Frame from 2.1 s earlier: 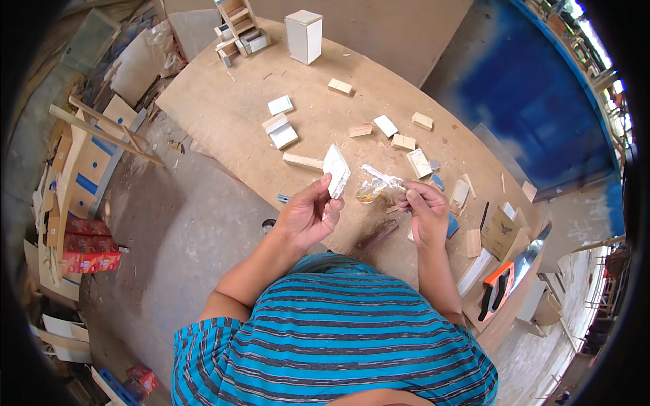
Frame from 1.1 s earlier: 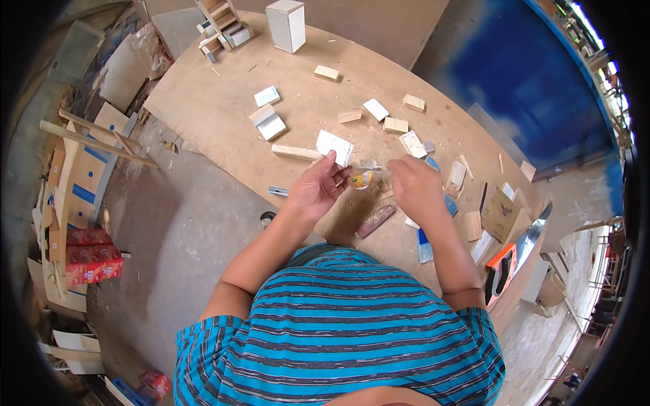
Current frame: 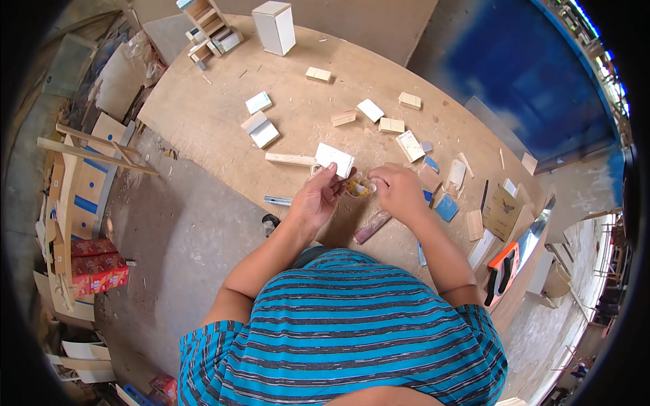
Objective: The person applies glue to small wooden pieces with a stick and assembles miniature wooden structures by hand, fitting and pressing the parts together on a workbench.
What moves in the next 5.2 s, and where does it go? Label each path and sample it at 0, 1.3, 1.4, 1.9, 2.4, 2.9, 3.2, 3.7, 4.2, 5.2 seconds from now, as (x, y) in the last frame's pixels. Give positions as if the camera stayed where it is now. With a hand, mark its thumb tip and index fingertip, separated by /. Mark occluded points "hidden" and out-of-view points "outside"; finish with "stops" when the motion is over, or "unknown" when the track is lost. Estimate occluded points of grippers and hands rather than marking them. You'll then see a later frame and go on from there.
small white wooden panel: (334, 159) (328, 156) (329, 156) (324, 157) (250, 161) (241, 173) (250, 171) (256, 179) (263, 176) (267, 175)
thin glue stick applicator: (369, 184) (368, 179) (369, 179) (383, 177) (369, 184) (362, 185) stops
left hand: (333, 163)/(335, 165) (318, 161)/(327, 166) (318, 160)/(328, 166) (309, 161)/(322, 166) (245, 170)/(251, 160) (241, 179)/(241, 182) (250, 179)/(244, 182) (249, 192)/(245, 191) (257, 187)/(252, 187) (261, 176)/(258, 180)
right hand: (379, 180)/(372, 176) (395, 191)/(395, 182) (395, 192)/(395, 183) (409, 187)/(405, 179) (391, 185)/(385, 178) (371, 180)/(369, 162) (357, 175)/(354, 162) (301, 172)/(295, 158) (289, 168)/(285, 156) (290, 161)/(285, 155)

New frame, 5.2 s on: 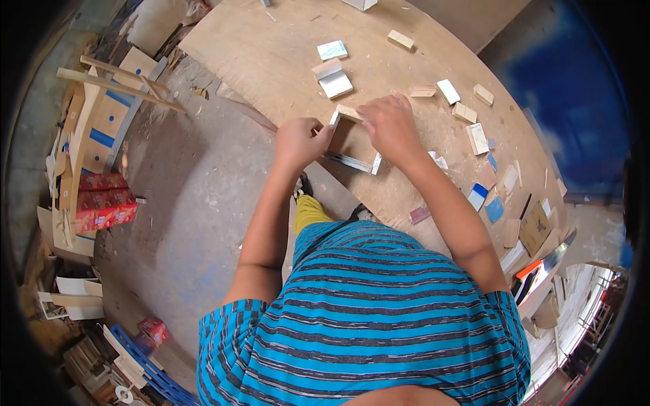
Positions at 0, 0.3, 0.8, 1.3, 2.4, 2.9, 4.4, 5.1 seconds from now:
left hand: (327, 128)/(320, 132) (308, 147)/(313, 140) (315, 156)/(317, 147) (318, 154)/(317, 148) (331, 179)/(320, 131) (334, 175)/(322, 130) (325, 171)/(337, 134) (317, 167)/(334, 131)
right hand: (367, 120)/(361, 112) (350, 157)/(352, 142) (350, 166)/(350, 159) (350, 170)/(348, 160) (399, 113)/(396, 103) (361, 124)/(355, 106) (351, 171)/(353, 161) (352, 167)/(355, 160)

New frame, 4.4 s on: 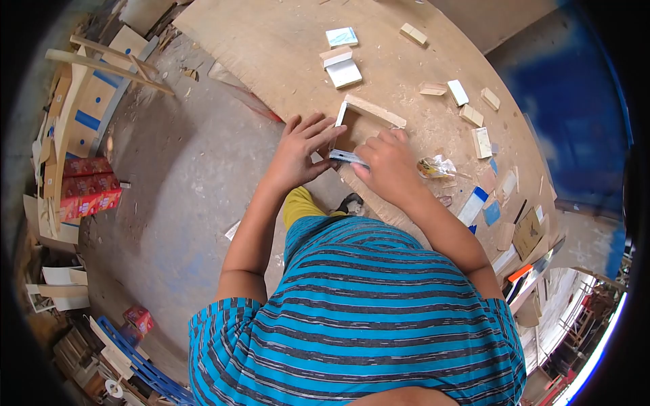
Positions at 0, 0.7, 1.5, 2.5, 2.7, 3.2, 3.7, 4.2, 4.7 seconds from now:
left hand: (328, 166)/(344, 127) (319, 161)/(342, 124) (318, 139)/(328, 122) (314, 137)/(324, 122) (320, 142)/(327, 131) (319, 147)/(327, 135) (326, 153)/(334, 130) (327, 149)/(334, 132) (332, 160)/(332, 126)

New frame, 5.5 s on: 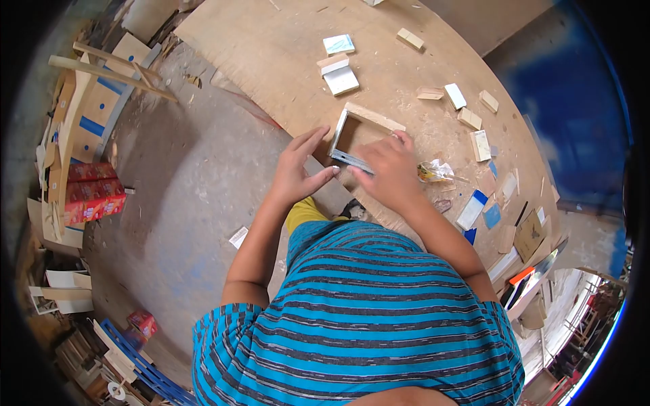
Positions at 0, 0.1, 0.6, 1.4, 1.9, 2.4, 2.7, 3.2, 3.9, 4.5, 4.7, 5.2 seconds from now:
small white wooden panel: (338, 132) (338, 132) (338, 132) (344, 122) (346, 120) (346, 123) (345, 132) stops
left hand: (333, 167)/(325, 125) (330, 155)/(321, 122) (332, 131)/(327, 111) (343, 128)/(334, 131) (341, 128)/(335, 130) (344, 124)/(336, 117) (349, 123)/(353, 96) (380, 117)/(403, 104) (384, 133)/(404, 127) (384, 134)/(404, 129) (384, 135)/(403, 129) (363, 137)/(398, 103)
right hand: (357, 166)/(358, 151) (366, 158)/(368, 140) (421, 132)/(420, 113) (379, 118)/(374, 116) (378, 117)/(373, 116) (381, 112)/(382, 106) (389, 179)/(392, 180) (390, 164)/(396, 172) (390, 154)/(389, 165) (388, 156)/(384, 164) (389, 154)/(385, 165) (398, 171)/(398, 171)

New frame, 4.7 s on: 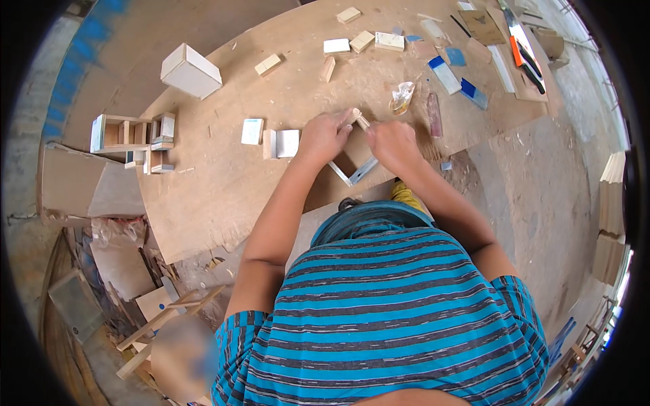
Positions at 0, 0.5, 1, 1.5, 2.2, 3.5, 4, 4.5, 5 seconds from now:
miniature wooden frame: (353, 147) (355, 147) (354, 147) (355, 147) (354, 147) (353, 145) (362, 144) (362, 139) (364, 136)
left hand: (350, 129)/(350, 109) (347, 151)/(327, 106) (348, 191)/(314, 135) (348, 189)/(318, 135) (349, 188)/(316, 135) (353, 190)/(311, 134) (373, 180)/(336, 113) (384, 166)/(339, 111) (390, 156)/(340, 109)
right hand: (369, 133)/(376, 139) (388, 132)/(387, 131) (395, 155)/(382, 133) (393, 153)/(382, 132) (393, 153)/(381, 135) (390, 146)/(378, 124) (394, 142)/(357, 109) (377, 114)/(355, 104) (366, 106)/(363, 108)

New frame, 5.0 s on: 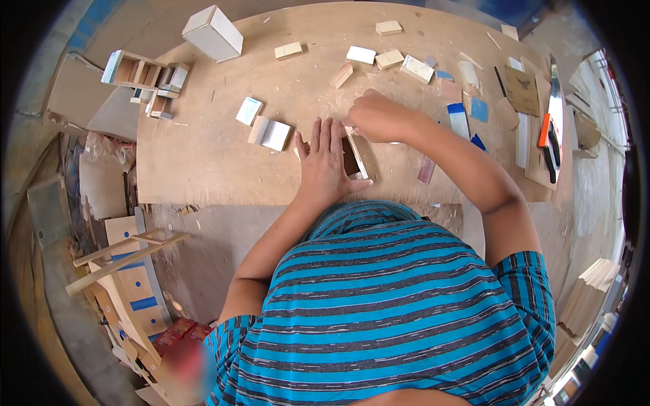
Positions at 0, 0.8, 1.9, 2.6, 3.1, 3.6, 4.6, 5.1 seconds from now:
miniature wooden frame: (348, 156) (347, 157) (332, 154) (331, 155) (330, 154) (337, 152) (339, 162) (341, 161)
left hand: (367, 185)/(335, 122) (365, 185)/(335, 125) (353, 193)/(345, 162) (348, 188)/(351, 173) (348, 188)/(352, 173) (338, 167)/(337, 147) (338, 145)/(340, 124) (335, 147)/(342, 125)
right hand: (363, 127)/(360, 128) (356, 143)/(353, 130) (375, 172)/(374, 162) (371, 176)/(365, 161) (372, 174)/(368, 169) (363, 162)/(374, 166) (357, 163)/(366, 164) (359, 164)/(367, 168)

